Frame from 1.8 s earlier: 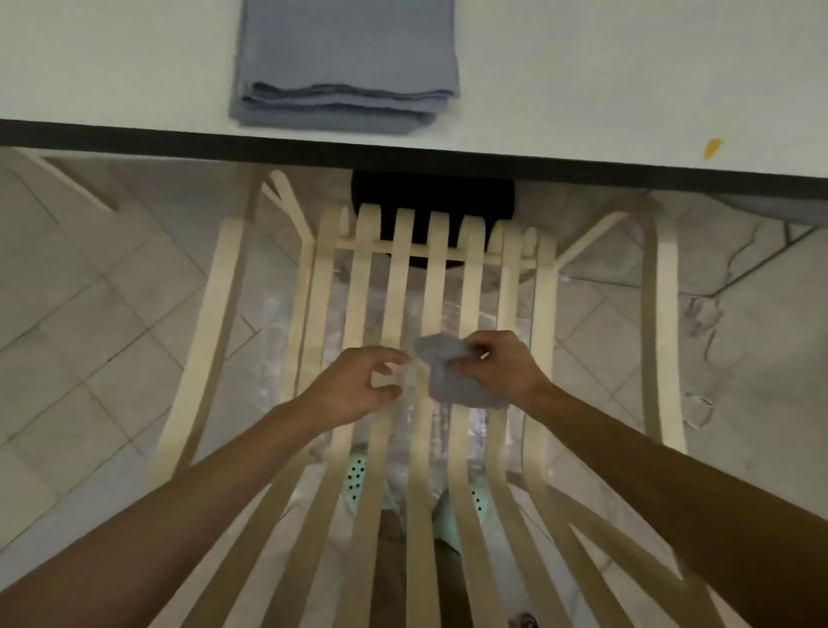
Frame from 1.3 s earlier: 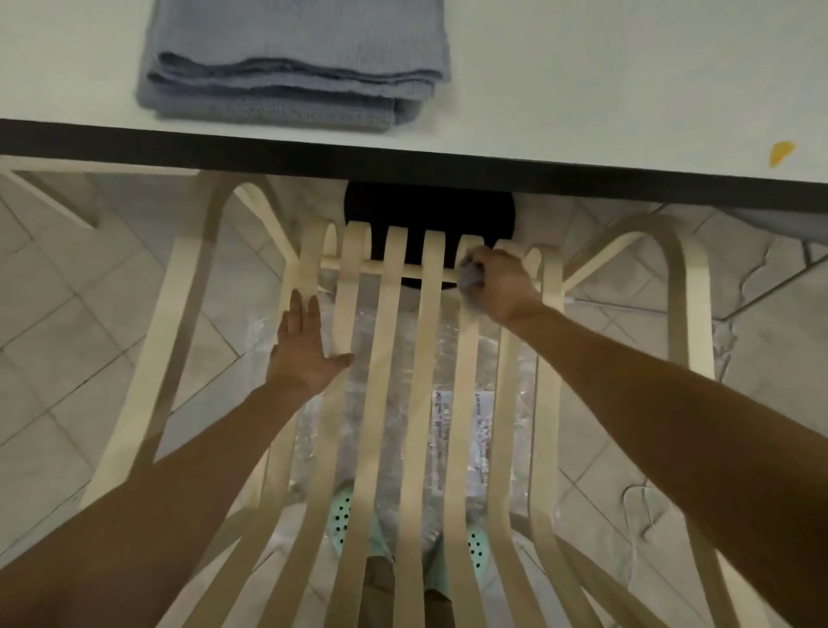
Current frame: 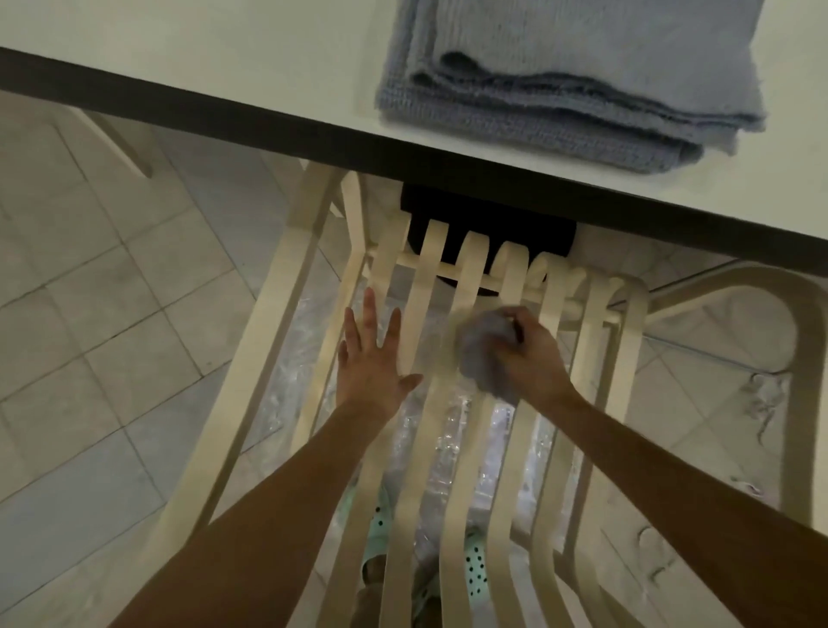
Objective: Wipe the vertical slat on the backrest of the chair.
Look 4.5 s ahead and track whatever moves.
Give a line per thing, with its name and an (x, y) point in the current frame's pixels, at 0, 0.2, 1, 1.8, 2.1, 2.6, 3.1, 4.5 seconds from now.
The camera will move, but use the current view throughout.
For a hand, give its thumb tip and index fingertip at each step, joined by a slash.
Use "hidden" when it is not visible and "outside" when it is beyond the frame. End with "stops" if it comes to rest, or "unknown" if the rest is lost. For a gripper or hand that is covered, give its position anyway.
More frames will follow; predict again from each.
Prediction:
small grey wiping rag: (485, 350) (485, 234) (401, 517) (596, 435) (585, 512) outside outside (807, 352)
left hand: (424, 374)/(394, 303) (425, 376)/(397, 304) (398, 412)/(408, 361) (496, 447)/(508, 385) (484, 456)/(505, 395) (514, 539)/(525, 479) (749, 622)/(764, 616) (692, 492)/(699, 499)
right hand: (492, 339)/(486, 324) (490, 228)/(495, 207) (401, 537)/(388, 547) (614, 438)/(612, 409) (600, 516)/(595, 490) (597, 600)/(585, 583) outside (815, 352)/outside

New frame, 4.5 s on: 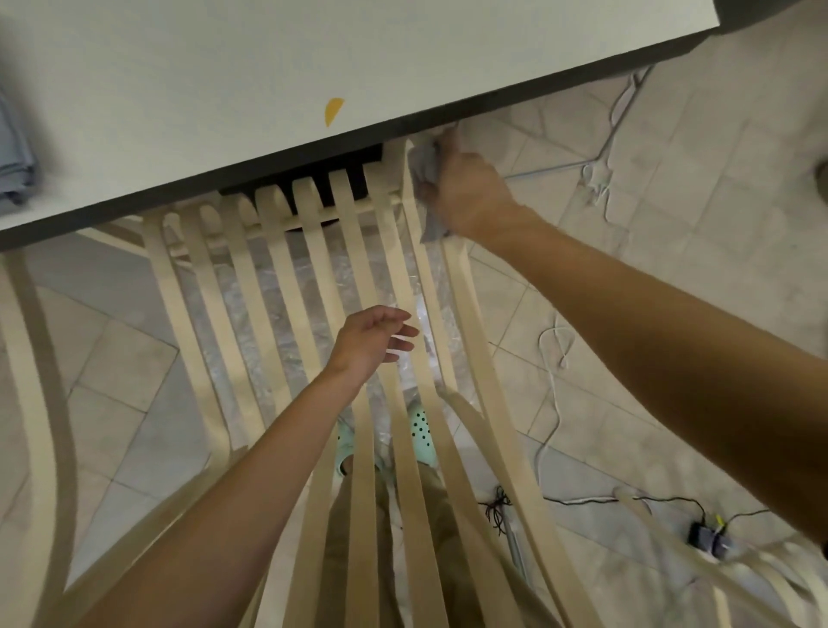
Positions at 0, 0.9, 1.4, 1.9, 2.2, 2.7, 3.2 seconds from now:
small grey wiping rag: (427, 181) (467, 416) (377, 387) (430, 462) (435, 409) (450, 469) (488, 594)
left hand: (398, 318)/(410, 319) (457, 400)/(471, 389) (384, 402)/(373, 388) (421, 472)/(414, 467) (424, 425)/(424, 419) (441, 482)/(434, 476) (481, 611)/(486, 593)
right hand: (423, 181)/(438, 156) (459, 445)/(449, 385) (445, 263)/(458, 259) (446, 268)/(456, 267) (445, 267)/(456, 269) (446, 268)/(455, 264) (449, 269)/(458, 260)

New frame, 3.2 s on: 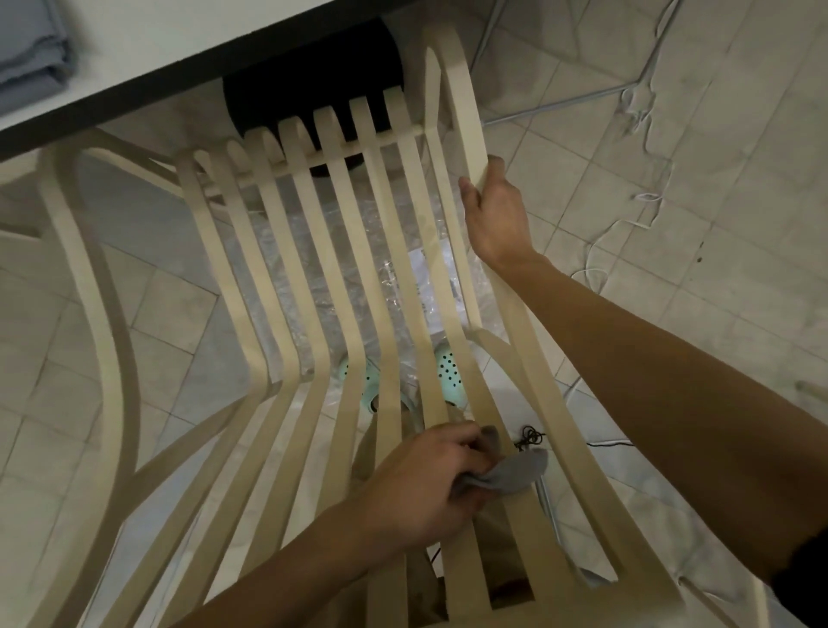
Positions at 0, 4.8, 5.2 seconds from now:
small grey wiping rag: (505, 469) hidden (548, 314)
left hand: (497, 481)/(502, 470) (406, 354)/(414, 343) (386, 378)/(407, 370)

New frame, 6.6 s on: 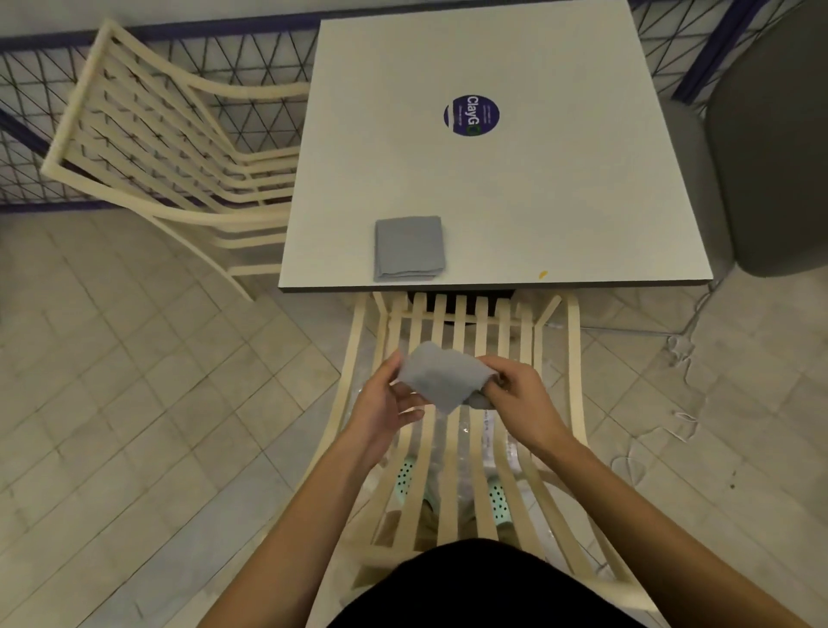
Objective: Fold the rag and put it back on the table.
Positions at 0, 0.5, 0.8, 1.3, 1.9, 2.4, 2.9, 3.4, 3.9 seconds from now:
small grey wiping rag: (446, 375) (438, 397) (436, 409) (405, 372) (424, 399) (430, 341) (368, 321) (329, 251) (329, 256)
left hand: (403, 353)/(424, 363) (413, 373)/(415, 364) (411, 384)/(422, 379) (403, 372)/(382, 321) (398, 410)/(390, 408) (376, 349)/(375, 347) (358, 315)/(366, 305) (310, 246)/(308, 249) (312, 264)/(296, 260)
right hand: (474, 374)/(458, 368) (457, 403)/(433, 381) (464, 411)/(442, 397) (409, 403)/(415, 353) (445, 344)/(447, 346) (478, 291)/(470, 305) (386, 307)/(368, 299) (343, 244)/(357, 238) (350, 266)/(349, 264)

